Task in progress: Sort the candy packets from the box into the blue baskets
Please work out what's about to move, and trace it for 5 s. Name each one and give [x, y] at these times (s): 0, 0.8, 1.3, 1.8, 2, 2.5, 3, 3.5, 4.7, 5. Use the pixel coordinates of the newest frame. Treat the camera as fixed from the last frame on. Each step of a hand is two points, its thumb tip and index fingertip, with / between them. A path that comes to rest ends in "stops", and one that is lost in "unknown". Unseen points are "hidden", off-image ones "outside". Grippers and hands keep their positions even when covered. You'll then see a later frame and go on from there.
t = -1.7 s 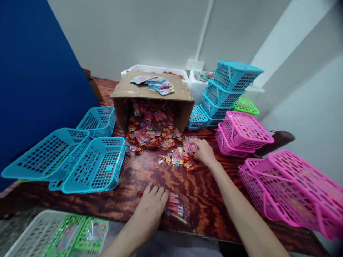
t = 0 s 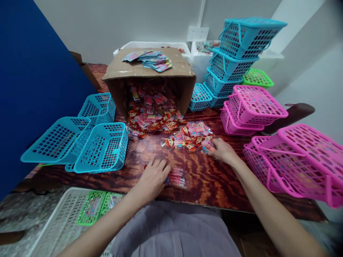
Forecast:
stack of candy packets: [173, 176] [173, 181] [177, 172] [174, 171] [174, 169] [174, 173] [174, 177] [175, 183] stops
small bunch of candy packets: hidden hidden hidden hidden hidden hidden hidden [215, 149] [207, 152] [203, 154]
left hand: [165, 180]/[171, 168] [161, 182]/[173, 162] [168, 177]/[168, 167] [165, 174]/[168, 170] [164, 173]/[171, 163] [163, 175]/[171, 165] [163, 179]/[171, 171] [165, 185]/[173, 175] [164, 186]/[176, 172] [163, 188]/[175, 171]
right hand: [210, 152]/[211, 147] [180, 172]/[170, 158] [200, 166]/[190, 159] [199, 133]/[192, 132] [196, 131]/[192, 126] [199, 138]/[191, 134] [203, 146]/[203, 142] [179, 161]/[173, 156] [220, 154]/[216, 151] [194, 131]/[190, 132]

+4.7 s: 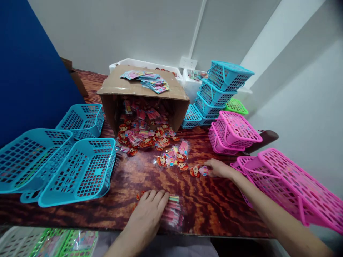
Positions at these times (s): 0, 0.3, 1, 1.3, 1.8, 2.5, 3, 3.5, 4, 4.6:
stack of candy packets: [170, 211] [169, 208] [170, 209] [170, 209] [173, 206] [174, 208] [176, 204] stops
small bunch of candy packets: [199, 171] [195, 174] [183, 181] [187, 190] [187, 184] hidden hidden hidden hidden hidden
small bunch of candy packets: [173, 156] [173, 156] [173, 156] [173, 156] [173, 156] [173, 156] [171, 158] [175, 158] [170, 162] [165, 161]
left hand: [156, 215]/[169, 195] [154, 217]/[168, 195] [158, 214]/[169, 195] [152, 217]/[168, 197] [157, 212]/[171, 195] [163, 213]/[174, 199] [166, 207]/[180, 186] [167, 210]/[175, 191] stops
right hand: [211, 173]/[208, 171] [187, 150]/[182, 150] [195, 190]/[188, 174] [204, 200]/[196, 184] [198, 195]/[194, 192] [180, 194]/[180, 197] [183, 161]/[175, 160] [184, 164]/[182, 160] [180, 172]/[175, 160] [174, 161]/[170, 158]

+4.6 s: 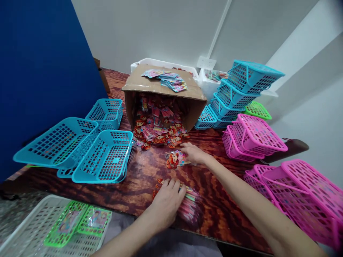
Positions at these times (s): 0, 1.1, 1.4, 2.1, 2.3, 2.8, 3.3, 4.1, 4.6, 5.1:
stack of candy packets: [186, 202] [175, 200] [176, 197] [177, 193] [178, 194] [177, 183] [177, 182] [179, 192] stops
small bunch of candy packets: [177, 158] [183, 176] [189, 183] hidden hidden hidden hidden hidden hidden hidden
candy packet with cartoon girl: hidden hidden hidden hidden hidden hidden hidden [185, 144] [195, 159] [208, 178]
left hand: [177, 207]/[185, 189] [160, 205]/[175, 185] [166, 201]/[177, 184] [171, 197]/[176, 186] [173, 199]/[178, 184] [178, 186]/[178, 180] [179, 187]/[179, 181] [174, 201]/[178, 179] [171, 202]/[178, 181] [171, 202]/[179, 181]
right hand: [185, 160]/[182, 156] [195, 189]/[191, 164] [205, 194]/[194, 174] [183, 176]/[174, 171] [183, 182]/[175, 181] [160, 130]/[159, 127] [171, 130]/[173, 130] [188, 136]/[189, 137] unknown

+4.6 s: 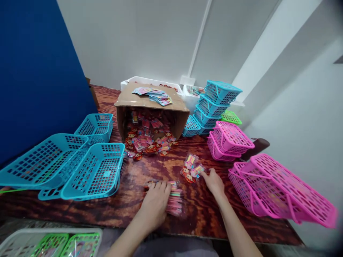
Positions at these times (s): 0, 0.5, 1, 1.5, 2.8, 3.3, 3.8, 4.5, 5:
stack of candy packets: [172, 198] [172, 198] [168, 210] [166, 207] [148, 186] [98, 168] [106, 176] [119, 185] [115, 194]
blue plastic basket: [95, 171] [95, 171] [95, 171] [95, 171] [95, 171] [103, 173] [111, 173] [121, 184] [122, 188]
candy packet with cartoon girl: [184, 163] [197, 179] stops
left hand: [165, 207]/[171, 186] [165, 207]/[171, 186] [160, 222]/[169, 199] [157, 222]/[166, 197] [151, 183]/[152, 172] [95, 158]/[101, 159] unknown

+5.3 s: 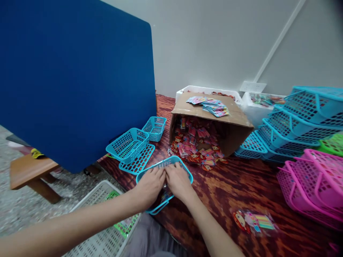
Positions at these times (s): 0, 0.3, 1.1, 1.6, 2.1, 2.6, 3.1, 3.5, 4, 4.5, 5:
stack of candy packets: [164, 187] [166, 179] [165, 178] [161, 175] [161, 179] [161, 173] [152, 161] stops
blue plastic basket: [164, 185] [162, 178] [162, 176] [161, 173] [160, 176] [154, 172] [154, 165] [151, 165] [148, 157] [151, 158] [151, 158]
loose heap of candy packets: hidden hidden hidden hidden hidden [193, 151] [198, 148] [193, 151] [200, 175] [215, 198] [221, 201]
left hand: [160, 184]/[167, 175] [158, 177]/[168, 169] [158, 176]/[162, 175] [156, 174]/[163, 166] [161, 182]/[162, 184] [158, 176]/[163, 166] [162, 186]/[168, 168] [152, 179]/[166, 170] [161, 167]/[162, 157] [193, 202]/[192, 186] [207, 205]/[207, 200]
right hand: [167, 171]/[164, 173] [187, 177]/[180, 175] [178, 178]/[176, 181] [173, 174]/[168, 169] [178, 179]/[176, 183] [177, 176]/[168, 172] [186, 146]/[185, 146] [174, 135]/[176, 131] [184, 160]/[185, 154] [221, 196]/[217, 183] [238, 223]/[232, 212]

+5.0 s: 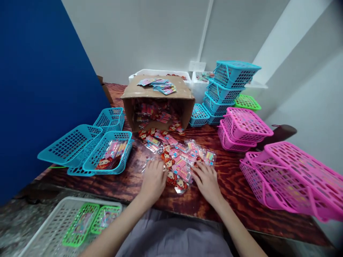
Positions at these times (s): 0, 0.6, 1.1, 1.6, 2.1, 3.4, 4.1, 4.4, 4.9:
loose heap of candy packets: [178, 163] [176, 158] [174, 160] [171, 158] stops
thin stack of candy packets: hidden hidden [182, 186] [186, 184] [174, 197] [168, 201] [165, 207] [156, 198] [159, 198]
left hand: [169, 170]/[169, 167] [171, 174]/[173, 172] [155, 185]/[159, 187] [159, 200]/[160, 199] [163, 204]/[165, 203] [158, 199]/[165, 186] [154, 203]/[157, 205] [148, 196]/[148, 197] [149, 195]/[155, 182]
right hand: [193, 173]/[190, 168] [185, 165]/[180, 159] [191, 172]/[191, 173] [196, 186]/[194, 177] [184, 201]/[177, 192] [181, 221]/[175, 198] [146, 168]/[139, 167] [149, 166]/[146, 166] [166, 191]/[160, 188]

